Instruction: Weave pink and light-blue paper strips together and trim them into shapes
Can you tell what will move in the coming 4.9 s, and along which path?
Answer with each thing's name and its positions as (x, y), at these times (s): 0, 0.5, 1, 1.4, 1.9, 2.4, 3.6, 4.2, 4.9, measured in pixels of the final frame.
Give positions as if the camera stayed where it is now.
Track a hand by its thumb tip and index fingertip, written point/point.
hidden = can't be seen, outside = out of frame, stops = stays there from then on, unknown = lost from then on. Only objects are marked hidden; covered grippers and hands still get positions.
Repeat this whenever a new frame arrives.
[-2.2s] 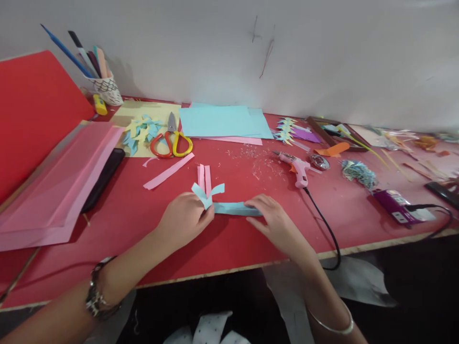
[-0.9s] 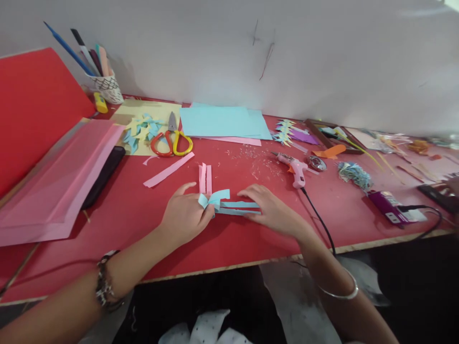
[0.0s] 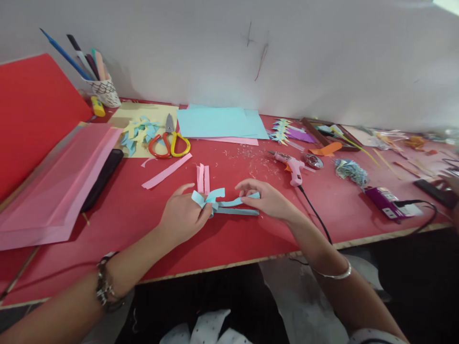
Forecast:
long pink paper strip: (167, 171) (167, 171) (167, 171) (167, 171) (165, 173) (177, 176) (241, 233) (223, 246) (225, 231)
left hand: (210, 201)/(206, 211) (212, 202)/(211, 203) (215, 200)/(206, 211) (209, 198)/(206, 207) (208, 197)/(207, 208) (209, 197)/(207, 209) (208, 197)/(211, 201) (209, 196)/(211, 202) (215, 200)/(210, 211)
right hand: (243, 199)/(236, 193) (224, 189)/(216, 182) (210, 193)/(208, 188) (212, 185)/(205, 182) (187, 164)/(178, 162) (194, 157)/(192, 156) (236, 224)/(226, 227) (226, 229)/(212, 235) (229, 232)/(212, 228)

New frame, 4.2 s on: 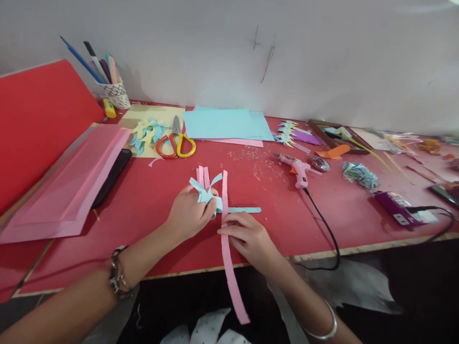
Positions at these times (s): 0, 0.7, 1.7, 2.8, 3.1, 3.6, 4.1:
woven light-blue and pink paper strips: (213, 201) (214, 199) (220, 208) (221, 207) (221, 207) (219, 201) (219, 205)
long pink paper strip: (226, 247) (228, 232) (227, 231) stops
left hand: (214, 197)/(215, 202) (220, 200)/(214, 211) (222, 216)/(219, 207) (217, 205)/(215, 212) (218, 205)/(215, 212) (218, 201)/(209, 215) (217, 198)/(208, 217)
right hand: (229, 230)/(216, 235) (232, 233)/(216, 228) (257, 224)/(239, 213) (242, 209)/(234, 203) (246, 198)/(238, 201) (228, 206)/(220, 206) (229, 225)/(220, 224)

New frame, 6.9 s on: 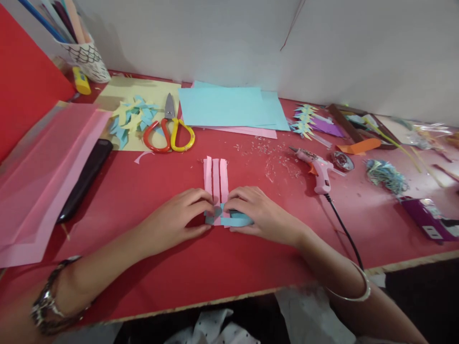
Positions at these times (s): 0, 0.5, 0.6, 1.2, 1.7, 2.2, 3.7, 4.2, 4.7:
left hand: (208, 222)/(213, 219) (210, 222)/(211, 217) (212, 221)/(205, 213) (211, 220)/(205, 218) (213, 220)/(209, 209) (212, 220)/(215, 206) (206, 215)/(213, 217) (207, 219)/(210, 222) (206, 220)/(211, 224)
right hand: (227, 229)/(224, 217) (225, 227)/(223, 210) (226, 227)/(225, 211) (224, 223)/(224, 210) (228, 224)/(226, 207) (224, 228)/(225, 209) (219, 227)/(218, 212) (218, 223)/(219, 219) (217, 224)/(218, 217)

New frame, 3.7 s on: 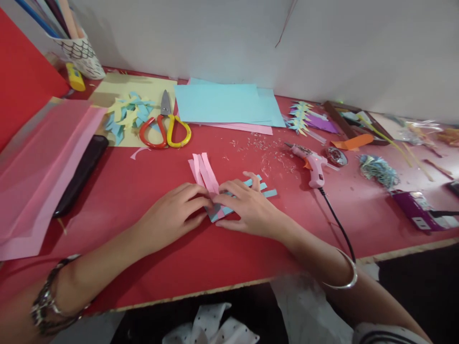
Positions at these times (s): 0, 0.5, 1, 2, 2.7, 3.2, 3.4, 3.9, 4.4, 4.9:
left hand: (202, 209)/(210, 211) (204, 213)/(207, 216) (203, 213)/(207, 218) (214, 224)/(209, 211) (211, 214)/(211, 214) (210, 213)/(211, 211) (211, 212)/(209, 209) (209, 209)/(211, 214) (207, 211)/(205, 217) (203, 213)/(201, 219)
right hand: (216, 220)/(215, 206) (215, 217)/(216, 212) (214, 217)/(215, 211) (226, 211)/(222, 210) (224, 211)/(220, 208) (220, 217)/(218, 207) (217, 216)/(217, 206) (216, 211)/(215, 206) (215, 207)/(216, 206) (213, 207)/(213, 192)

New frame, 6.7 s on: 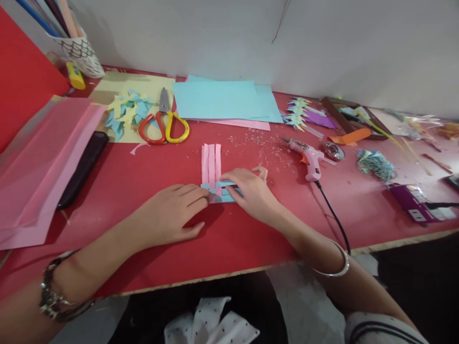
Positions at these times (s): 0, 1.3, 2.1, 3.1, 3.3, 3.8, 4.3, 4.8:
left hand: (201, 220)/(207, 207) (203, 222)/(212, 201) (203, 222)/(212, 201) (203, 220)/(213, 204) (203, 220)/(214, 201) (204, 221)/(213, 203) (204, 221)/(214, 201) (204, 221)/(214, 199)
right hand: (230, 186)/(220, 185) (222, 192)/(219, 186) (222, 190)/(218, 188) (227, 183)/(220, 183) (225, 182)/(219, 179) (224, 182)/(216, 185) (232, 182)/(225, 185) (246, 182)/(242, 185)

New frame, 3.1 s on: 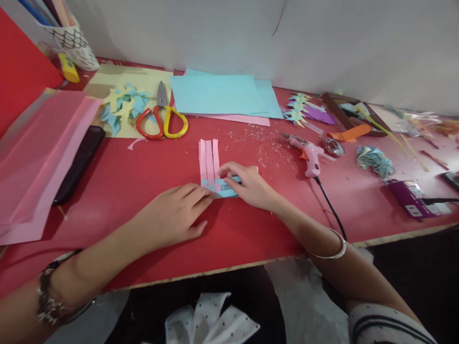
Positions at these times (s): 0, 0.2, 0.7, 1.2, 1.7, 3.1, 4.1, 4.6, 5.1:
left hand: (202, 216)/(213, 200) (203, 215)/(213, 197) (204, 216)/(212, 199) (204, 217)/(213, 196) (204, 217)/(214, 195) (204, 197)/(206, 189) (202, 196)/(201, 198) (203, 198)/(207, 191) (203, 198)/(207, 194)
right hand: (227, 179)/(219, 179) (225, 178)/(218, 175) (223, 178)/(215, 181) (232, 178)/(225, 181) (246, 178)/(242, 181) (216, 197)/(215, 193) (223, 198)/(220, 191) (232, 190)/(222, 192) (232, 191)/(223, 194)

